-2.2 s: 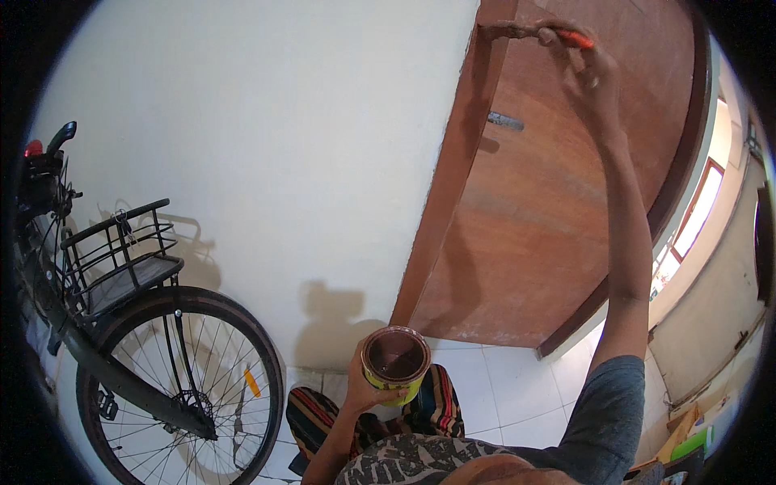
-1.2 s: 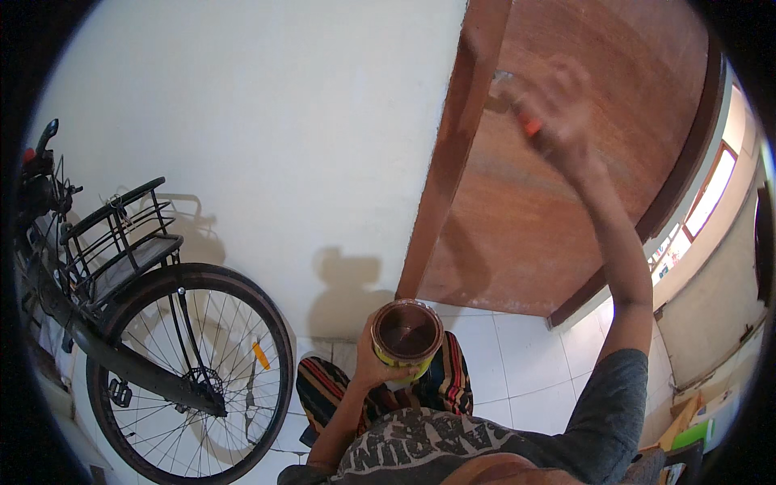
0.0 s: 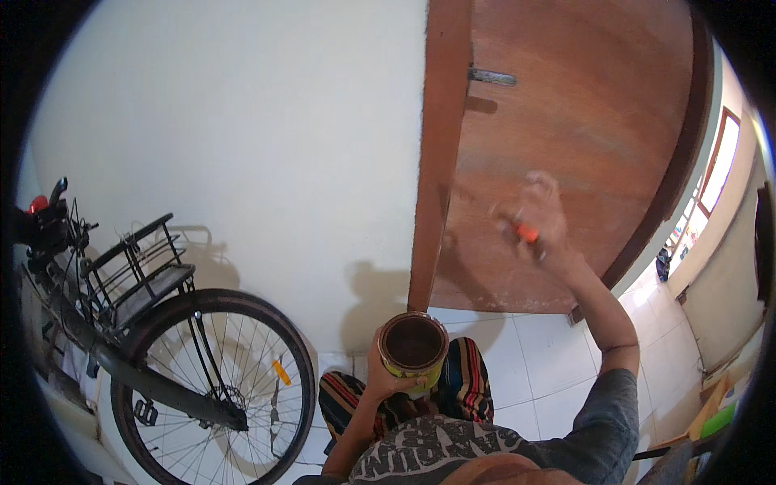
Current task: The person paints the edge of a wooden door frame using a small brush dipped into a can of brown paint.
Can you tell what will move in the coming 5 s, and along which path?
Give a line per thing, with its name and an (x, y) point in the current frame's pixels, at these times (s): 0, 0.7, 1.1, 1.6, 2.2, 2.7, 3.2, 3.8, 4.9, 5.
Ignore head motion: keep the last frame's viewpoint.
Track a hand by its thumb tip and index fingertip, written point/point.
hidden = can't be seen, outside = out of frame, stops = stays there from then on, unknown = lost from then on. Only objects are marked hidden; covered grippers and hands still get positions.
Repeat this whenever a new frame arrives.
small paintbrush with orange handle tip: (500, 216) (526, 62) (545, 58) (539, 87) (501, 183) (487, 218) (484, 223) (500, 178) (432, 353) (432, 356)
open yellow can of brown paint: (413, 348) (413, 348) (417, 348) (416, 348) (417, 348) (410, 356) (409, 344) (396, 329) (423, 359) (423, 361)
left hand: (426, 376)/(400, 323) (426, 377)/(401, 325) (427, 378)/(403, 326) (426, 378)/(402, 327) (428, 378)/(402, 325) (426, 385)/(393, 335) (431, 369)/(396, 326) (418, 351)/(382, 319) (434, 377)/(409, 342) (434, 380)/(411, 344)
right hand: (509, 211)/(504, 198) (545, 68)/(538, 62) (569, 69)/(560, 63) (558, 94)/(549, 91) (516, 183)/(511, 178) (504, 210)/(499, 208) (500, 231)/(500, 221) (523, 185)/(515, 179) (438, 360)/(433, 356) (437, 362)/(433, 358)

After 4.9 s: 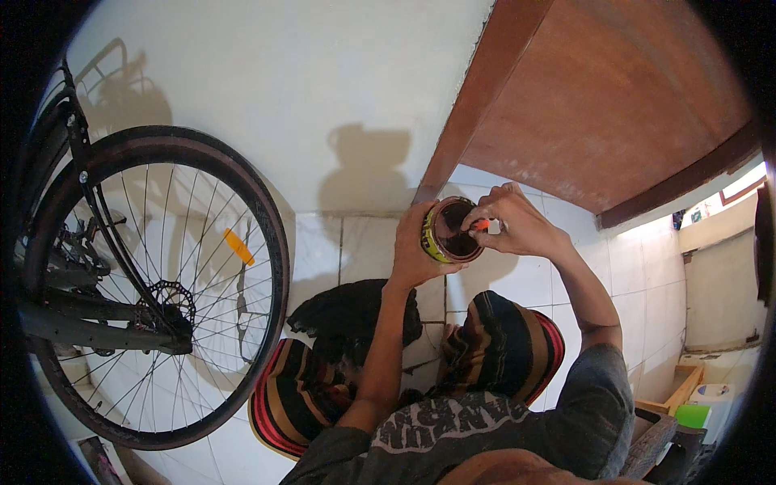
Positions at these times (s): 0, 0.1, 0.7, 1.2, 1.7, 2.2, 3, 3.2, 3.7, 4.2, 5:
small paintbrush with orange handle tip: (472, 224) (471, 229) (501, 230) (496, 241) (497, 228) (506, 215) (561, 102) (549, 129) (563, 121) (572, 113) (646, 1)
open yellow can of brown paint: (451, 230) (451, 234) (452, 231) (448, 231) (445, 228) (444, 224) stops
left hand: (463, 261)/(433, 202) (462, 266)/(436, 205) (462, 262)/(430, 201) (458, 262)/(424, 203) stops
right hand: (481, 237)/(473, 229) (478, 240)/(471, 232) (523, 233)/(516, 229) (520, 257)/(515, 249) (531, 226)/(514, 225) (546, 217)/(527, 211) (585, 130)/(579, 118) (569, 144)/(567, 134) (583, 136)/(577, 126) (596, 125)/(589, 117) (661, 0)/outside

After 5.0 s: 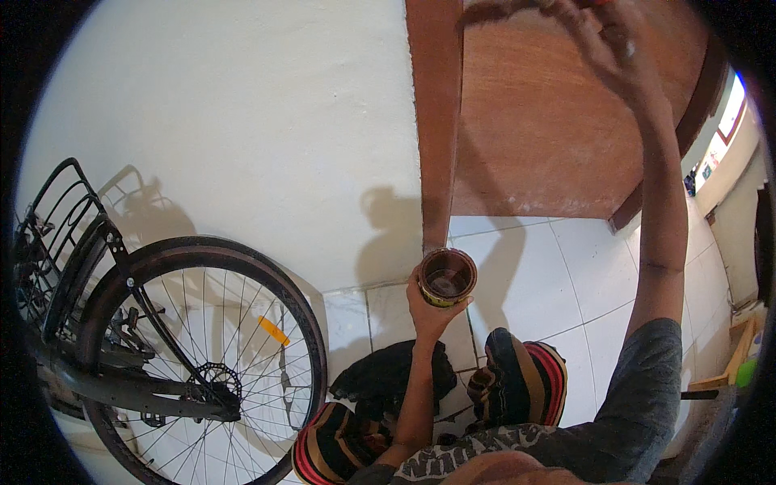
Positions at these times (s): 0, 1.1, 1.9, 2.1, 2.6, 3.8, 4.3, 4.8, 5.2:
small paintbrush with orange handle tip: (531, 5) outside outside (488, 242) (465, 290) (502, 279) (476, 290) (472, 283) (489, 286)
open yellow can of brown paint: (447, 276) (455, 275) (460, 274) (453, 280) (455, 293) (465, 288) stops
left hand: (471, 297)/(426, 263) (478, 297)/(431, 262) (481, 297)/(434, 261) (477, 301)/(432, 263) (482, 315)/(441, 271) (483, 307)/(440, 267) (484, 309)/(446, 269) stops
right hand: outside outside outside (507, 235)/(506, 227) (462, 302)/(461, 295) (516, 290)/(510, 280) (477, 295)/(476, 284) (472, 290)/(467, 280) (505, 292)/(498, 283)

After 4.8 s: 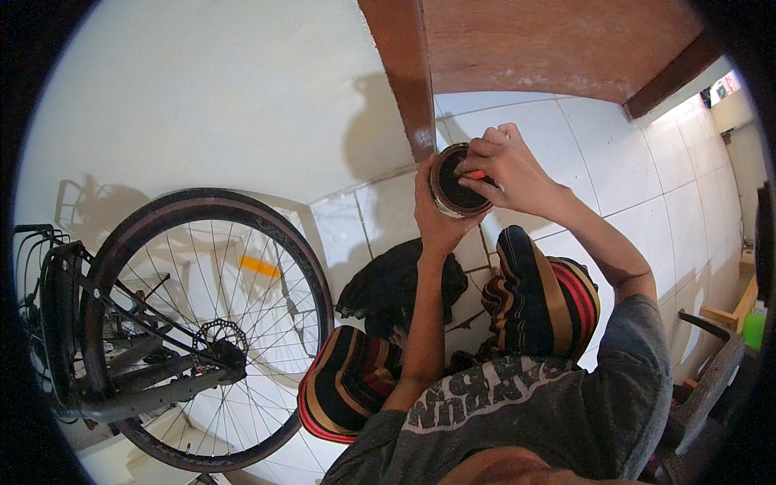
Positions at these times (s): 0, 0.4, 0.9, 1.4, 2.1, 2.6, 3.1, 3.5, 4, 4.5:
small paintbrush with orange handle tip: (470, 176) (492, 180) (500, 173) (505, 152) (503, 171) (516, 153) (526, 143) (522, 113) (507, 24) (492, 84)
open yellow can of brown paint: (461, 182) (468, 182) (474, 183) (471, 179) (455, 170) (450, 172) (453, 171) (446, 171) (427, 182) (430, 182)
left hand: (490, 205)/(434, 157) (486, 205)/(438, 160) (493, 209)/(441, 157) (491, 203)/(436, 157) (478, 194)/(423, 157) (477, 191)/(414, 157) (479, 194)/(418, 158) (476, 192)/(416, 159) (462, 202)/(403, 171) (462, 201)/(405, 171)
right hand: (471, 185)/(464, 172) (513, 187)/(503, 176) (517, 173)/(513, 163) (521, 142)/(516, 135) (531, 195)/(520, 184) (531, 138)/(531, 145) (540, 131)/(539, 136) (556, 116)/(543, 109) (556, 54)/(545, 39) (521, 93)/(513, 87)

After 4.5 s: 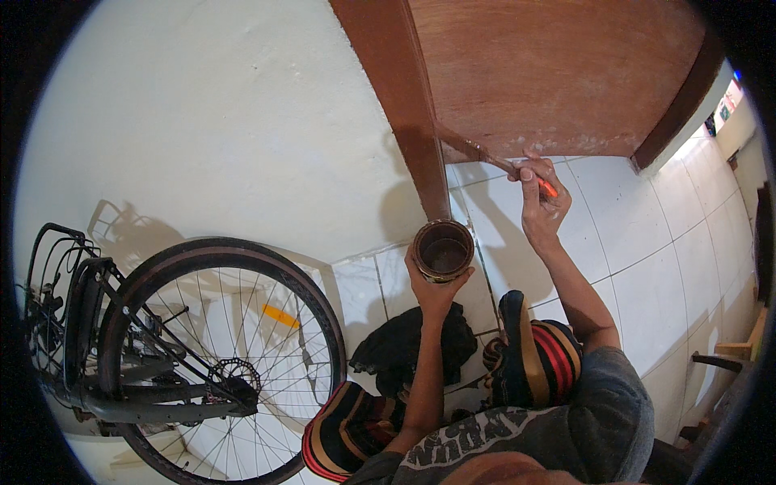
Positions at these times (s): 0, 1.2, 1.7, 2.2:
small paintbrush with orange handle tip: (497, 161) (489, 180) (492, 178) (493, 152)
open yellow can of brown paint: (443, 251) (436, 253) (430, 253) (422, 255)
left hand: (472, 269)/(420, 240) (466, 272)/(413, 243) (462, 270)/(406, 245) (455, 272)/(401, 246)
right hand: (522, 169)/(516, 162) (499, 182)/(497, 179) (511, 183)/(508, 182) (511, 132)/(503, 144)

